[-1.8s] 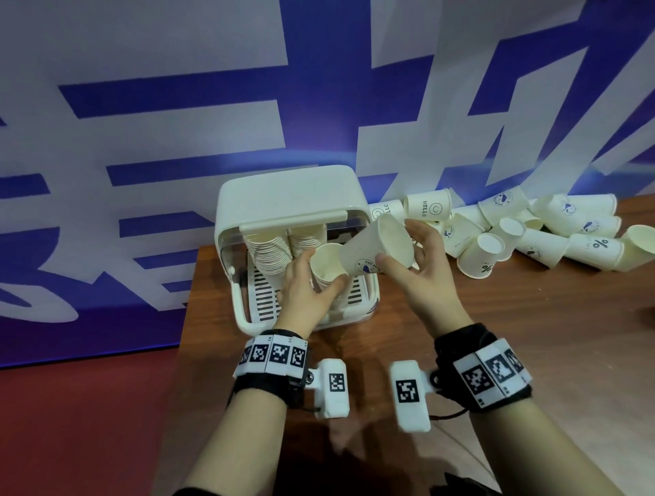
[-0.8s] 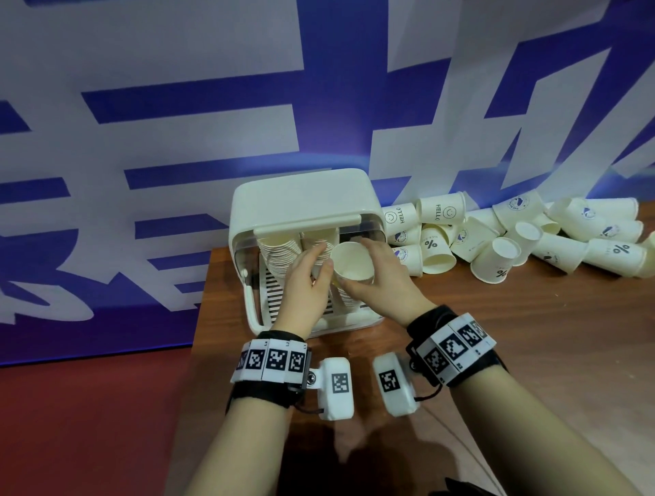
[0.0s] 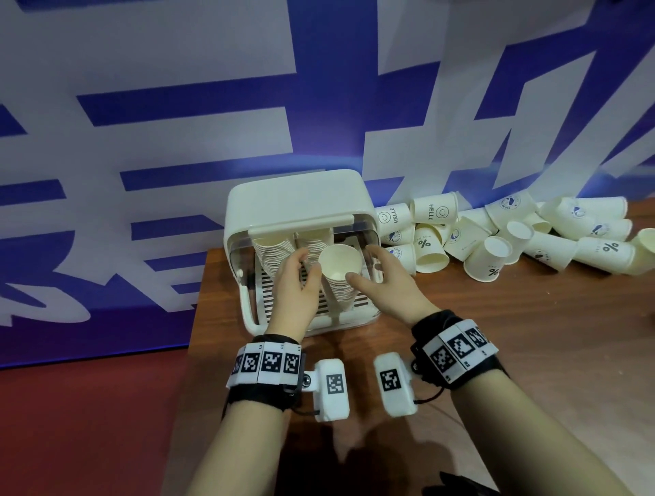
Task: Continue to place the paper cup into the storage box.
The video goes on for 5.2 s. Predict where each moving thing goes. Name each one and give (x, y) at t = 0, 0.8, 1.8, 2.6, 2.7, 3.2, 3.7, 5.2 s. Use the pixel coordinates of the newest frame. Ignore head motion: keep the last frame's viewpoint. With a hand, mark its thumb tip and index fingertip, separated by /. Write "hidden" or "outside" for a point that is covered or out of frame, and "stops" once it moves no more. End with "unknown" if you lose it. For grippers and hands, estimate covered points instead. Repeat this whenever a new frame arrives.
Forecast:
white paper cup with percent sign: (488, 259) (488, 259) (488, 259) (495, 262) (495, 267) (502, 271) (503, 254) (353, 252)
white paper cup with dark print: (550, 251) (550, 251) (550, 251) (553, 251) (550, 260) (569, 284) (582, 279) (419, 274)
left hand: (315, 260)/(307, 244) (441, 256)/(436, 234) (521, 260)/(498, 243) (515, 260)/(495, 232) (514, 268)/(496, 241) (521, 278)/(492, 262) (525, 272)/(478, 255) (373, 272)/(329, 240)
right hand: (349, 273)/(368, 243) (505, 272)/(510, 259) (602, 273)/(602, 267) (563, 260)/(576, 262) (565, 261)/(566, 268) (588, 272)/(601, 283) (598, 280)/(613, 286) (422, 279)/(438, 278)

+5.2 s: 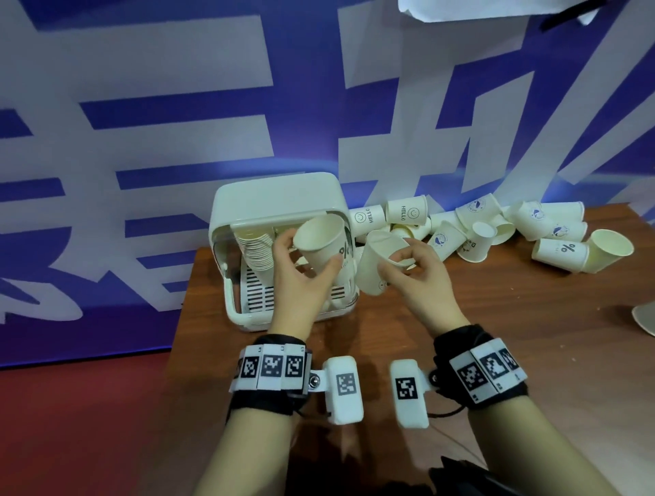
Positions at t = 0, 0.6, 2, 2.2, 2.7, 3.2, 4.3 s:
white paper cup with percent sign: (322, 242) (307, 240) hidden hidden hidden hidden hidden
white paper cup with dark print: (381, 262) (365, 261) (313, 256) (311, 259) (314, 252) (300, 248) (258, 261)
stack of white paper cups: (339, 278) (339, 278) (339, 278) (339, 278) (317, 270) (304, 265) (266, 278)
left hand: (337, 258)/(299, 230) (319, 255)/(290, 222) (289, 252)/(289, 239) (296, 257)/(296, 243) (305, 259)/(299, 246) (287, 256)/(282, 248) (236, 280)/(228, 280)
right hand: (381, 265)/(393, 263) (368, 263)/(378, 263) (309, 269)/(320, 233) (306, 273)/(319, 235) (311, 285)/(322, 251) (301, 283)/(309, 250) (286, 295)/(305, 265)

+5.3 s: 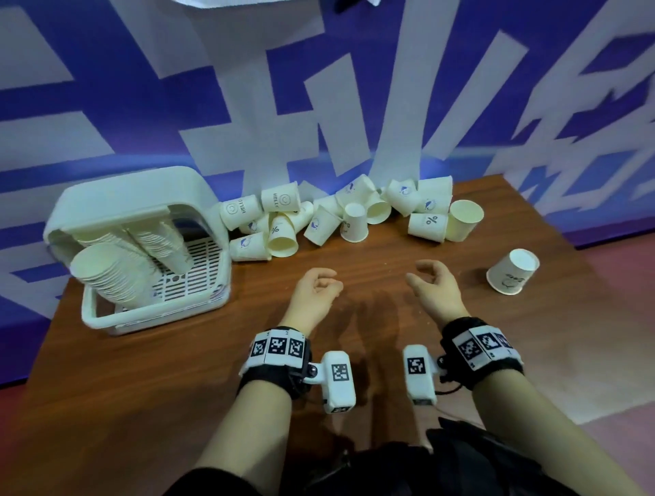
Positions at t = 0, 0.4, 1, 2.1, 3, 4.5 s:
white paper cup with Deer print: (513, 271) (523, 264) (514, 264) (484, 247) (325, 263) (180, 244)
white paper cup with percent sign: (428, 226) (428, 226) (436, 227) (401, 250) (261, 267) (192, 272)
left hand: (342, 282)/(339, 273) (415, 260)/(405, 245) (440, 234)/(436, 206) (429, 247)/(394, 232) (270, 259)/(236, 246) (194, 279)/(173, 255)
right hand: (408, 271)/(416, 263) (517, 272)/(530, 261) (495, 280)/(519, 268) (476, 258)/(485, 249) (328, 265)/(352, 243) (185, 249)/(205, 222)

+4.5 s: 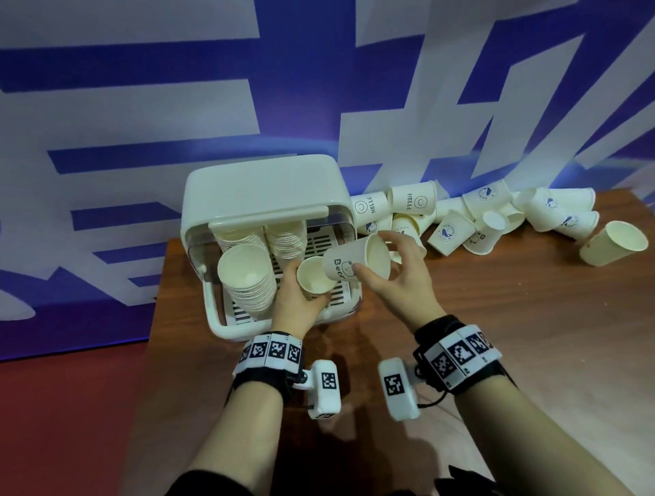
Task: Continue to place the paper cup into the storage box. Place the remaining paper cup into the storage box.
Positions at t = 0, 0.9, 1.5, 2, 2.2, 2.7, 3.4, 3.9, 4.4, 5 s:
white paper cup with Deer print: (357, 260) (325, 272) (320, 281) stops
white paper cup with percent sign: (315, 278) (320, 293) (320, 299) hidden hidden hidden hidden hidden hidden hidden
white paper cup with blue logo: (450, 233) (450, 233) (450, 233) (450, 233) (450, 233) (450, 233) (450, 233) (456, 231) (462, 234) (471, 244)
white paper cup with Deer print: (486, 232) (486, 232) (486, 232) (486, 232) (486, 232) (486, 232) (486, 232) (487, 232) (498, 237) (537, 245)
left hand: (333, 291)/(305, 259) (299, 269)/(299, 255) (302, 280)/(307, 263) (306, 275)/(304, 256) (316, 277)/(306, 255) (428, 253)/(413, 230) (473, 239)/(451, 221) (468, 241)/(449, 219) (475, 241)/(452, 218) (490, 248)/(449, 222)
right hand: (355, 264)/(376, 233) (307, 284)/(316, 252) (319, 300)/(323, 258) (336, 294)/(342, 255) (363, 292)/(367, 259) (481, 273)/(484, 245) (522, 252)/(522, 240) (481, 246)/(491, 234) (486, 248)/(500, 238) (533, 256)/(532, 241)

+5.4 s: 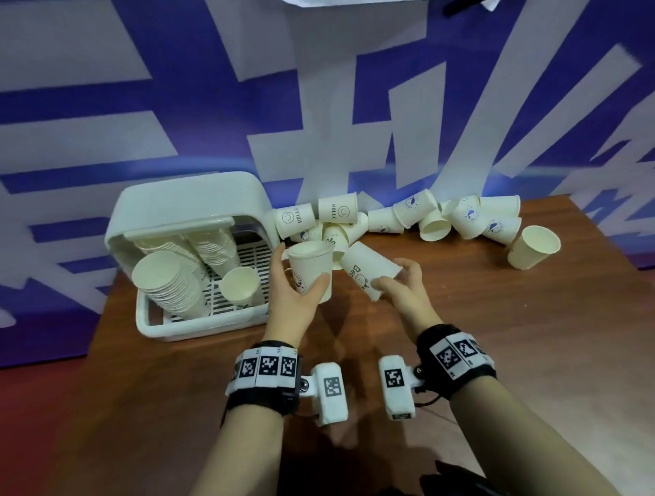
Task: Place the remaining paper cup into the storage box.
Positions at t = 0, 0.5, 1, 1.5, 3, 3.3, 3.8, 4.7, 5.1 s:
white paper cup with blue logo: (310, 268) (230, 266) (230, 269) (243, 285) hidden hidden hidden hidden hidden
white paper cup with Deer print: (369, 270) (306, 271) (291, 271) (271, 263) (244, 281) stops
left hand: (326, 274)/(284, 241) (244, 279)/(207, 250) (239, 284)/(212, 255) (251, 297)/(230, 271) (224, 283)/(231, 269) (223, 277)/(219, 259) (295, 263)/(290, 240) (312, 227)/(303, 205) (300, 224)/(294, 201)
right hand: (371, 282)/(389, 261) (305, 278)/(334, 264) (292, 273)/(315, 259) (278, 268)/(297, 247) (238, 294)/(249, 259) (256, 288)/(273, 254) (343, 271)/(354, 250) (375, 231)/(379, 219) (359, 214)/(363, 206)

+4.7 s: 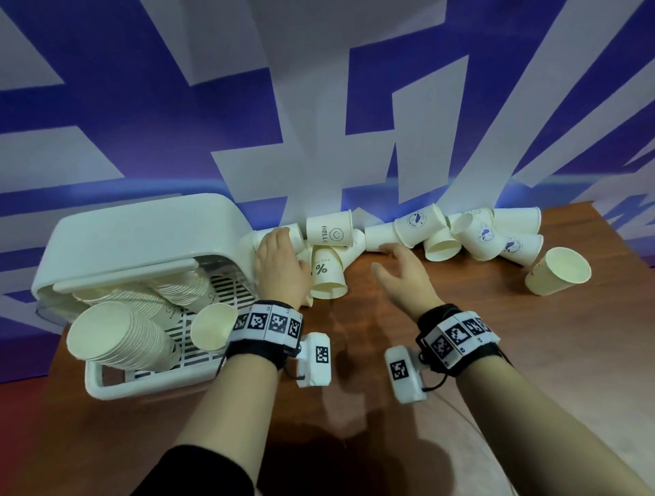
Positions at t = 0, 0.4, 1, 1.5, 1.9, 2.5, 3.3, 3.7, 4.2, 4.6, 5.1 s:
white HELLO smiley paper cup: (278, 239) (284, 238) (291, 235) (312, 254) (295, 301) (207, 348) (164, 314) (200, 319) (212, 329) (215, 335) hidden
white HELLO smiley paper cup: (330, 229) (330, 229) (334, 227) (368, 255) (352, 300) (272, 312) (231, 310) (251, 306) (243, 307) (210, 311) (203, 311)
left hand: (299, 257)/(287, 230) (285, 249)/(277, 222) (288, 253)/(284, 229) (325, 257)/(285, 228) (302, 312)/(260, 289) (223, 371)/(186, 339) (188, 339)/(138, 290) (219, 339)/(182, 290) (219, 332)/(196, 300) (191, 319)/(191, 298) (169, 317)/(177, 294)
right hand: (374, 264)/(379, 246) (355, 239)/(359, 227) (347, 231)/(347, 230) (379, 264)/(375, 262) (358, 310)/(352, 312) (259, 334)/(259, 327) (239, 322)/(227, 322) (260, 318)/(254, 313) (257, 320)/(251, 317) (225, 323)/(218, 321) (194, 342)/(196, 334)

